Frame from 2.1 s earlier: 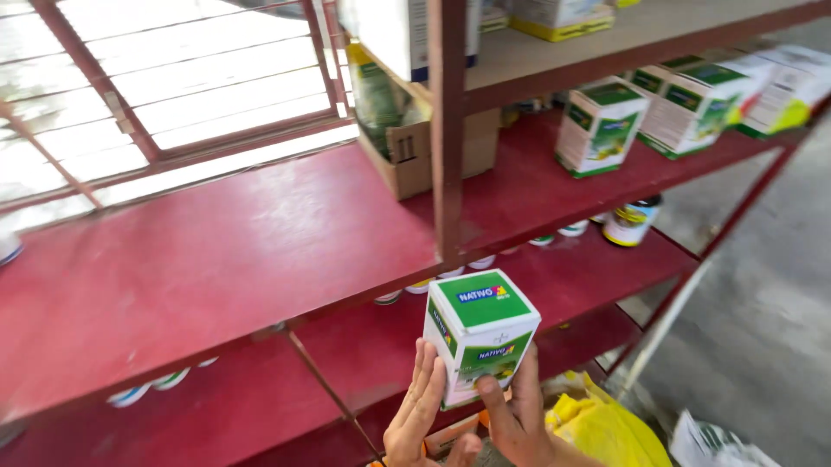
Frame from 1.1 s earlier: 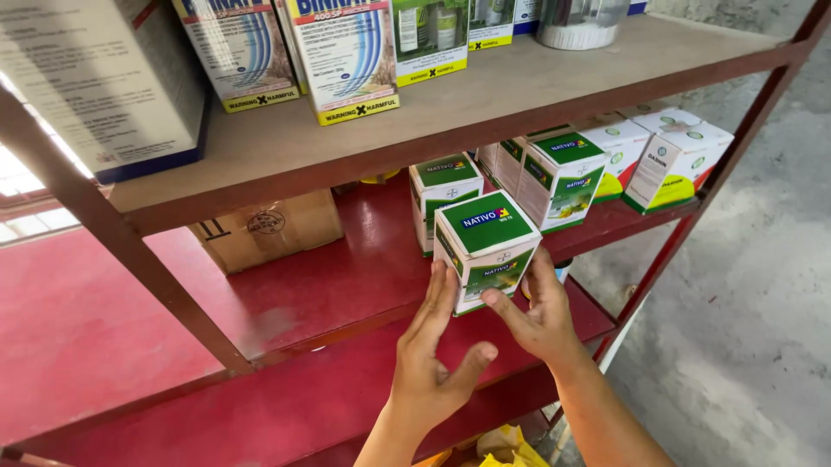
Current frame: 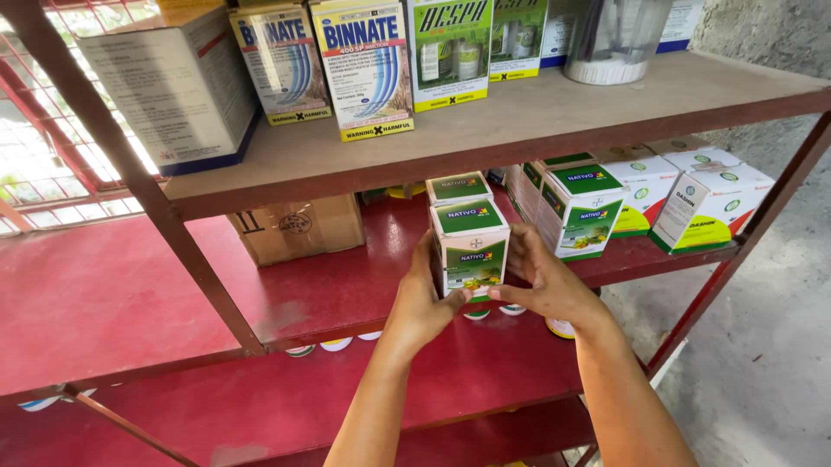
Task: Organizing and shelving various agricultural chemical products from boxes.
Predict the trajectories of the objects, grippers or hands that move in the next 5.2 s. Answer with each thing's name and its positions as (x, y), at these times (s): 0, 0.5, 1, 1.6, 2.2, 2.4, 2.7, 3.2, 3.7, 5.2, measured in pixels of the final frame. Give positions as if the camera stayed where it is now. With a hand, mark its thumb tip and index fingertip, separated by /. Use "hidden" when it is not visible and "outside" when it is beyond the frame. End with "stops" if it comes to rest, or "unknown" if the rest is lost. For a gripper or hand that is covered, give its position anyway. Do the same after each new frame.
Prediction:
green and white Nativo box: (471, 249) (497, 235) (511, 221) (516, 217) stops
green and white Nativo box: (456, 195) (484, 183) (500, 178) stops
left hand: (469, 290)/(433, 225) (491, 277)/(449, 209) (506, 262)/(471, 199) (509, 253)/(471, 206) (490, 320)/(489, 304) (404, 392)/(403, 381) outside outside outside unknown
right hand: (491, 296)/(495, 230) (507, 280)/(523, 225) (522, 265)/(539, 224) (545, 251)/(550, 245) (512, 303)/(522, 301) (412, 377)/(416, 370) outside outside outside unknown

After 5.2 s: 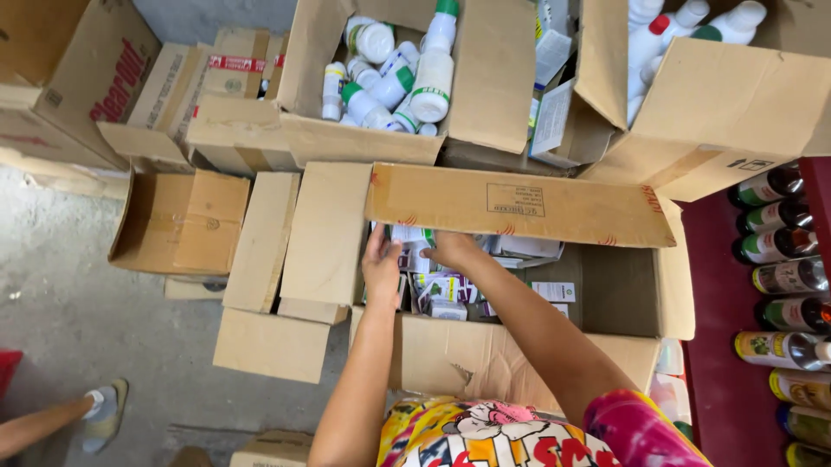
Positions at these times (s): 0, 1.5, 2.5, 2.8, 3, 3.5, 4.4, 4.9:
green and white Nativo box: (413, 241) outside outside hidden hidden hidden hidden hidden
left hand: (398, 243)/(383, 222) outside outside unknown
right hand: (421, 256)/(429, 213) outside outside unknown

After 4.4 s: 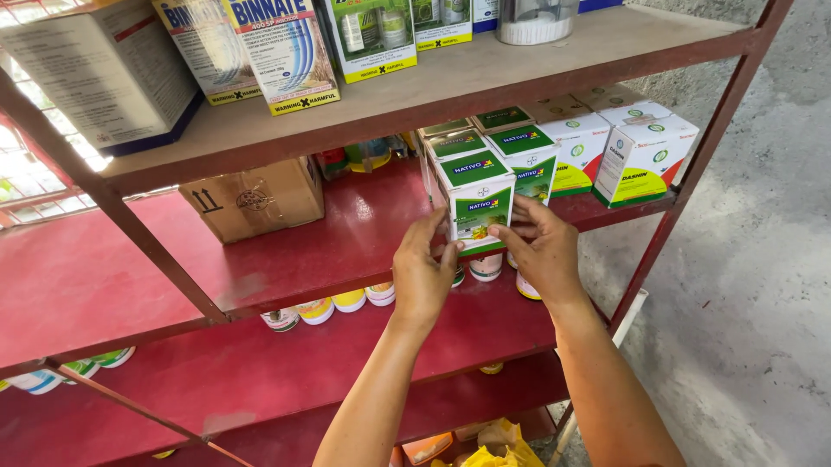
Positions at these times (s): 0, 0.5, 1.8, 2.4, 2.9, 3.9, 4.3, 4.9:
green and white Nativo box: (476, 201) (467, 192) stops
left hand: (458, 244)/(445, 206) (451, 235)/(438, 197) (413, 282)/(399, 260) outside outside unknown
right hand: (492, 228)/(503, 192) (491, 213)/(498, 197) (448, 282)/(459, 271) outside outside outside outside unknown

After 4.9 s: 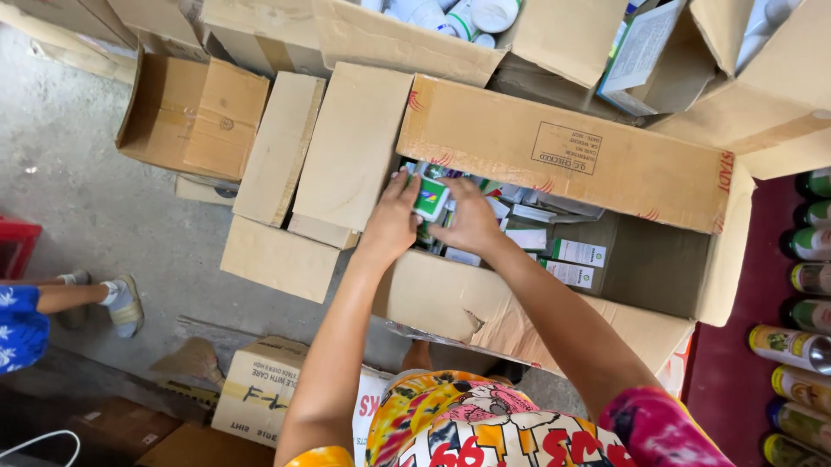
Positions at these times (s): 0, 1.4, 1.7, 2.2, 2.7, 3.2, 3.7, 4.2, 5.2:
green and white Nativo box: (430, 200) outside outside outside hidden hidden hidden hidden hidden
left hand: (409, 221)/(414, 178) outside outside outside unknown
right hand: (432, 227)/(440, 181) outside outside outside unknown

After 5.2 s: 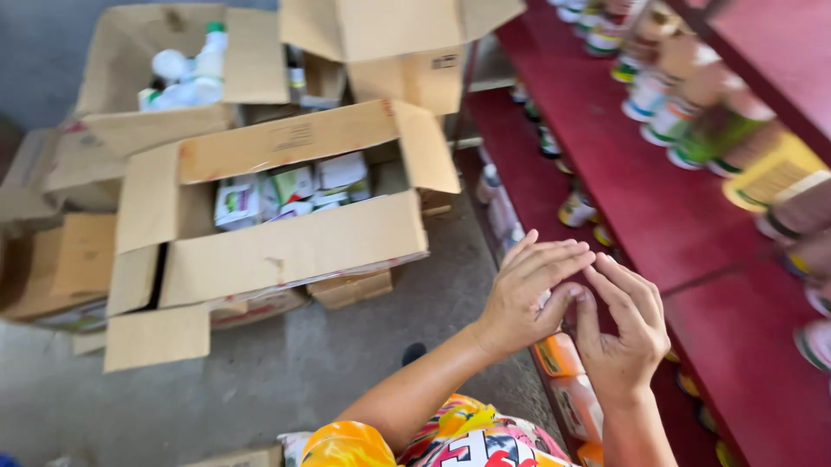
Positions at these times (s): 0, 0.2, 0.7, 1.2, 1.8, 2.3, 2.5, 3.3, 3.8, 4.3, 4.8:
white and orange Virtako box: hidden hidden hidden hidden (248, 203) (235, 173) (262, 150) (441, 103) (589, 63) outside outside
white and purple product box: (238, 201) (238, 201) (238, 201) (226, 204) (234, 226) (240, 232) (243, 234) (243, 234) hidden hidden hidden
left hand: (577, 288)/(590, 256) (441, 239)/(436, 209) (272, 234)/(258, 218) (221, 204)/(205, 198) (242, 207)/(246, 216) (233, 211)/(225, 199) (262, 195)/(255, 182) (413, 144)/(381, 72) (570, 139)/(539, 62) (631, 23)/outside outside
right hand: (584, 286)/(590, 266) (449, 241)/(442, 219) (289, 227)/(271, 212) (279, 211)/(264, 190) (253, 230)/(263, 199) (276, 194)/(267, 163) (300, 167)/(314, 142) (486, 132)/(485, 125) (633, 128)/(669, 93) (648, 14)/outside outside

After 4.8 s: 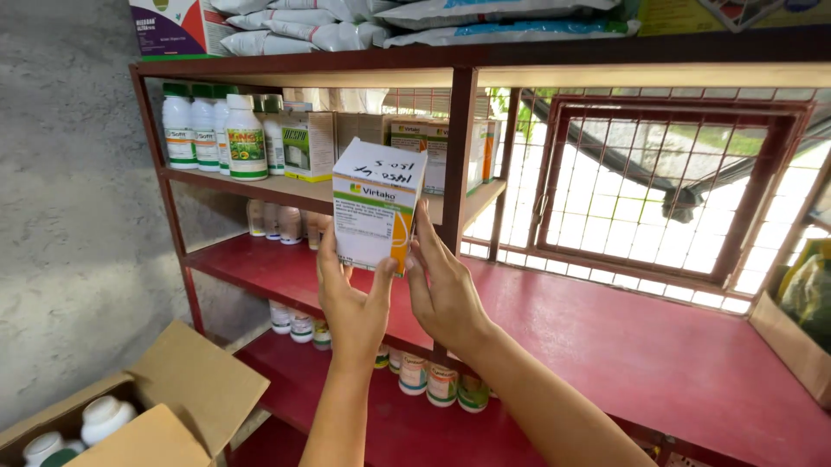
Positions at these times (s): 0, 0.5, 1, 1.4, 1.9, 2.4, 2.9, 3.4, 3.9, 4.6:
white and orange Virtako box: (378, 205) (367, 167) (363, 160) (373, 154) (382, 150) (382, 148) (383, 150) (388, 150) (380, 153) hidden
left hand: (393, 260)/(334, 219) (375, 204)/(350, 175) (371, 197)/(366, 186) (368, 191)/(377, 188) (382, 188)/(388, 187) (384, 192)/(401, 179) (391, 198)/(407, 184) (387, 187)/(396, 182) (336, 273)/(331, 252) outside
right hand: (412, 260)/(425, 200) (399, 211)/(422, 154) (395, 201)/(396, 178) (395, 196)/(403, 196) (396, 200)/(407, 201) (386, 196)/(395, 176) (387, 198)/(399, 182) (386, 202)/(404, 194) (358, 313)/(352, 251) outside

